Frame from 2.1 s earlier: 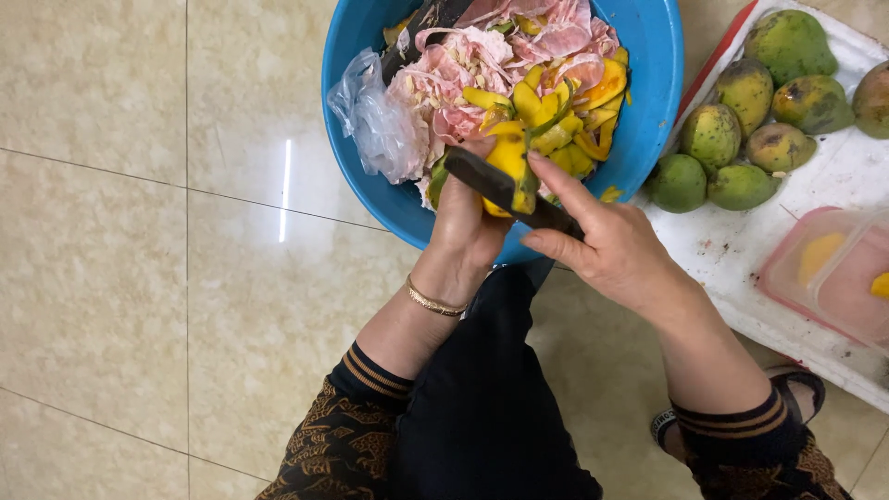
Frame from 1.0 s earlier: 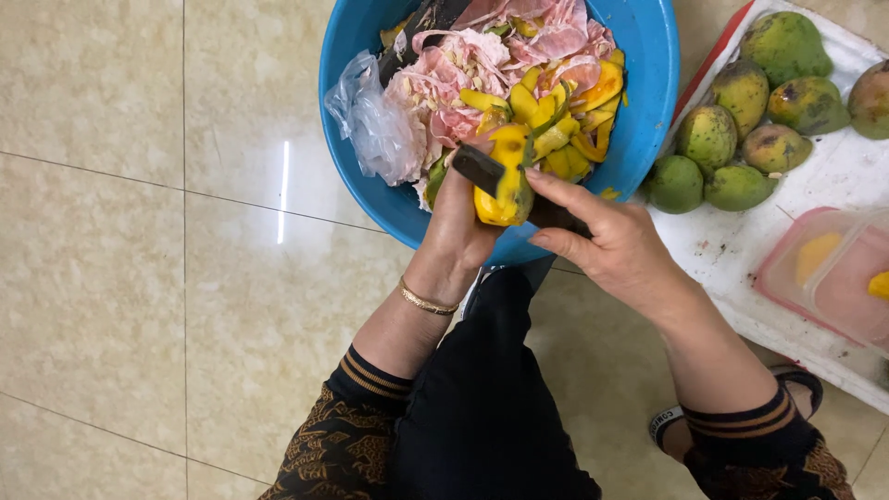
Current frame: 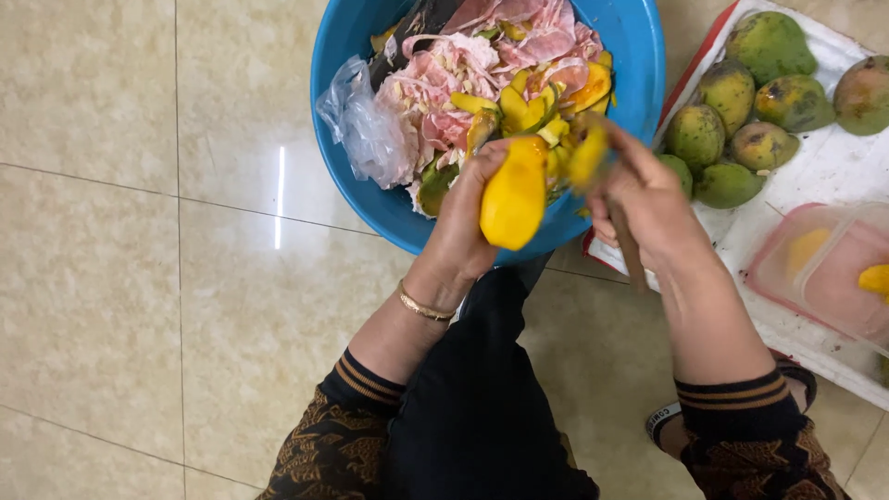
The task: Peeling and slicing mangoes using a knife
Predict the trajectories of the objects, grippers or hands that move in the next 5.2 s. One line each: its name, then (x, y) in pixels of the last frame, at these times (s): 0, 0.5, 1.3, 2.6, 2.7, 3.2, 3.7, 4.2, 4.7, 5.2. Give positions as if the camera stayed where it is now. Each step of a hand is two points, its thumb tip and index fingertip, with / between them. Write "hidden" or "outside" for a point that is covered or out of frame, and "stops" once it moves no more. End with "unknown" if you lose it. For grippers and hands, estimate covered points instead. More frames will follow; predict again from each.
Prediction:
dark-bladed knife with wooden handle: (615, 215) (532, 235) (531, 216) (502, 158) (495, 160) (564, 146) (546, 185) (780, 238) hidden outside
peeled yellow mango: (514, 196) (488, 176) (502, 192) (487, 221) (481, 220) (451, 196) (436, 152) (465, 180) outside outside
left hand: (501, 154)/(522, 140) (474, 142)/(511, 143) (507, 152)/(533, 158) (486, 187)/(514, 184) (482, 191)/(509, 187) (444, 175)/(480, 143) (405, 116)/(450, 113) (443, 133)/(504, 113) unknown
right hand: (602, 170)/(596, 118) (527, 281)/(531, 182) (521, 251)/(546, 161) (497, 200)/(509, 137) (494, 196)/(505, 138) (546, 171)/(575, 82) (540, 194)/(525, 149) (696, 349)/outside unknown

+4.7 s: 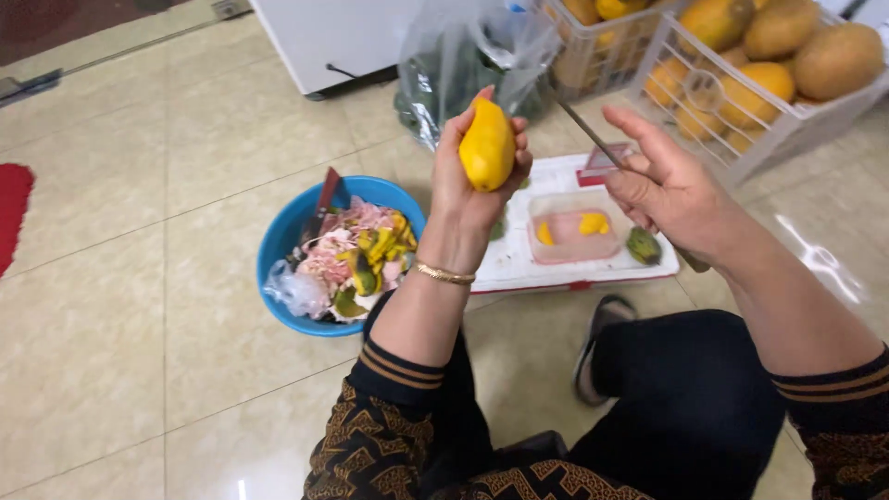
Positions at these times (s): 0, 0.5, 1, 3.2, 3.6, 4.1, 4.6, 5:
dark-bladed knife with wooden handle: (618, 164) (635, 202) (638, 212) hidden (588, 190) (604, 173) (627, 148) (579, 184)
peeled yellow mango: (486, 143) (595, 180) (610, 177) (590, 159) (591, 167) (607, 175) (624, 143) (574, 178)
left hand: (474, 110)/(493, 94) (583, 151)/(594, 146) (596, 142)/(604, 139) (570, 132)/(575, 129) (564, 147)/(572, 144) (586, 184)/(608, 155) (598, 158)/(626, 128) (554, 186)/(566, 187)
right hand: (612, 175)/(608, 112) (648, 202)/(624, 160) (639, 216)/(630, 165) unknown

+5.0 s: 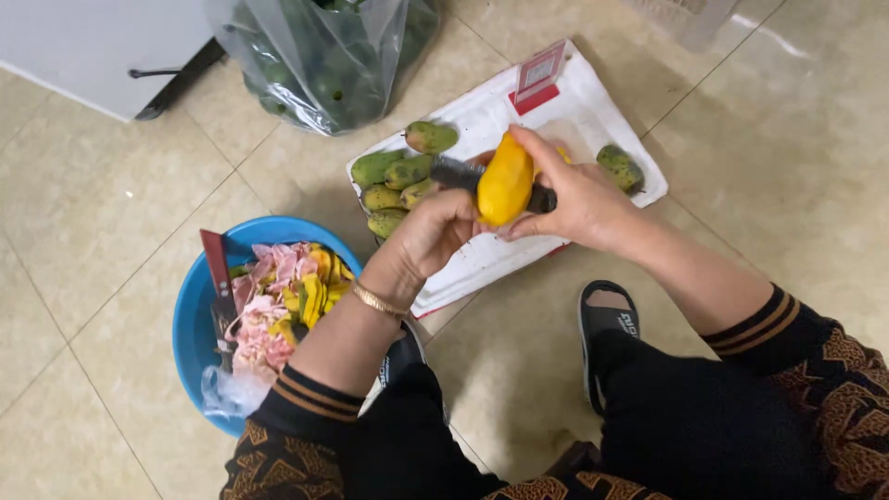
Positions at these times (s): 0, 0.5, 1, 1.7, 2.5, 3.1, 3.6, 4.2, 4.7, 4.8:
dark-bladed knife with wooden handle: (514, 192) (527, 191) (527, 194) (520, 195) (532, 209) (540, 207) (568, 220) (570, 201) (531, 204) (530, 203)
peeled yellow mango: (504, 182) (518, 191) (523, 191) (520, 198) (497, 203) (504, 208) (507, 225) (466, 152) (464, 133) (464, 131)
mango slice: hidden hidden hidden hidden hidden hidden (538, 181) (519, 151) stops
left hand: (481, 206)/(497, 197) (493, 215)/(508, 197) (497, 201)/(516, 191) (511, 203)/(520, 191) (485, 204)/(485, 198) (495, 216)/(491, 202) (496, 236)/(497, 220) (458, 140)/(463, 111) (437, 104)/(448, 77) (441, 103)/(448, 76)
right hand: (497, 244)/(506, 124) (514, 231)/(518, 155) (521, 229)/(530, 159) (515, 230)/(520, 160) (524, 235)/(529, 179) (525, 236)/(532, 182) (546, 228)/(556, 193) (564, 194)/(555, 150) (537, 224)/(531, 165) (538, 224)/(531, 163)

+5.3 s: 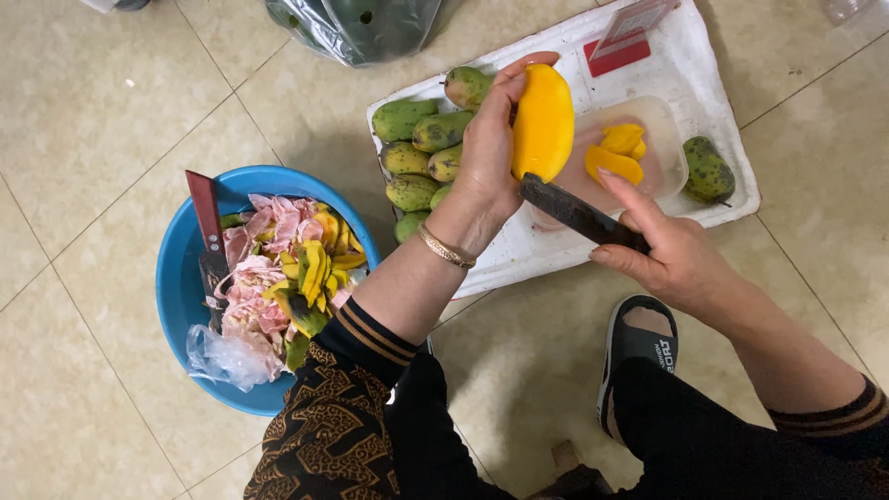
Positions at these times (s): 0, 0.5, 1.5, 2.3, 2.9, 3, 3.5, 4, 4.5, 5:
dark-bladed knife with wooden handle: (594, 222) (604, 214) (612, 210) (598, 188) (603, 183) (603, 184) (609, 182) (610, 177) (657, 176) (642, 166)
peeled yellow mango: (542, 122) (560, 102) (553, 111) (590, 142) (591, 162) (588, 165) (579, 179) (572, 210) (548, 198) (542, 167)
left hand: (523, 82)/(549, 63) (539, 68)/(565, 49) (543, 92)/(567, 50) (577, 129)/(608, 90) (579, 136)/(611, 108) (580, 141)/(613, 114) (580, 136)/(606, 129) (585, 175)/(606, 189) (542, 183)/(565, 150) (543, 135)/(555, 116)
right hand: (597, 252)/(598, 175) (603, 246)/(608, 169) (612, 245)/(622, 166) (597, 219)/(630, 132) (598, 213)/(622, 130) (597, 214)/(620, 130) (604, 211)/(618, 128) (609, 209)/(614, 136) (649, 196)/(642, 154) (641, 190)/(636, 137)

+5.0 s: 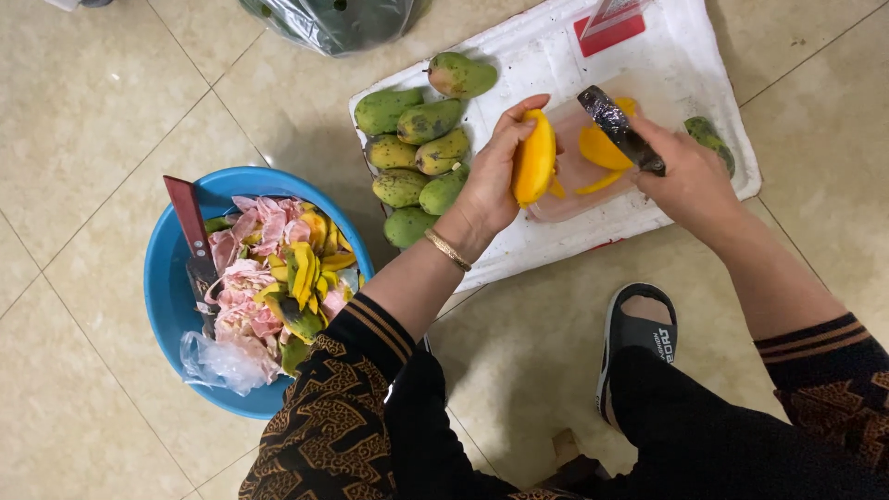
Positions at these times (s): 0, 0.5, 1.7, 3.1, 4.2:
dark-bladed knife with wooden handle: (639, 150) (584, 212) (583, 195) (615, 177) (631, 157)
peeled yellow mango: (533, 157) (533, 127) (582, 153) (606, 158) (621, 143)
left hand: (533, 123)/(545, 101) (523, 71)/(532, 85) (582, 80)/(588, 109) (584, 101)/(614, 103) (605, 178)/(595, 154)
right hand: (638, 176)/(632, 119) (593, 242)/(589, 166) (588, 228)/(602, 133) (598, 214)/(611, 125) (612, 196)/(649, 110)

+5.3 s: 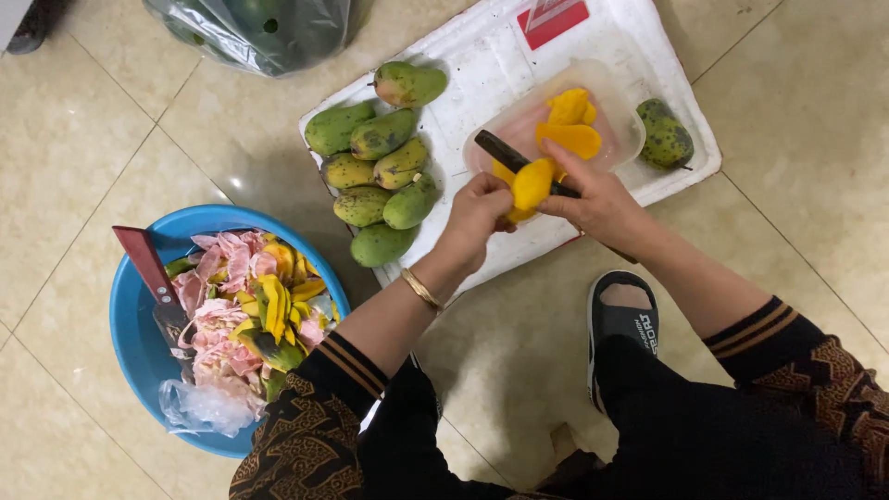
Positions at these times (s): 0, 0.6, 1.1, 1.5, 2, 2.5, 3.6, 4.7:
dark-bladed knife with wooden handle: (549, 183) (564, 199) (598, 198) (585, 209) (561, 208) (555, 188) (542, 179) (577, 169)
peeled yellow mango: (529, 190) (535, 203) (545, 212) (508, 144) (491, 116) (498, 113) (520, 142) (540, 208)
narrow mango slice: hidden (541, 183) (565, 146) (527, 158) stops
left hand: (512, 201)/(511, 192) (527, 214)/(525, 203) (524, 231)/(521, 218) (501, 180)/(495, 171) (496, 166)/(485, 154) (512, 163)/(497, 158) (530, 188)/(516, 176) (529, 229)/(527, 215)
right hand: (537, 202)/(543, 141) (549, 201)/(549, 155) (567, 176)/(572, 143) (579, 223)/(575, 155) (559, 235)/(563, 163) (551, 214)/(555, 150) (534, 205)/(536, 136) (550, 178)/(550, 141)

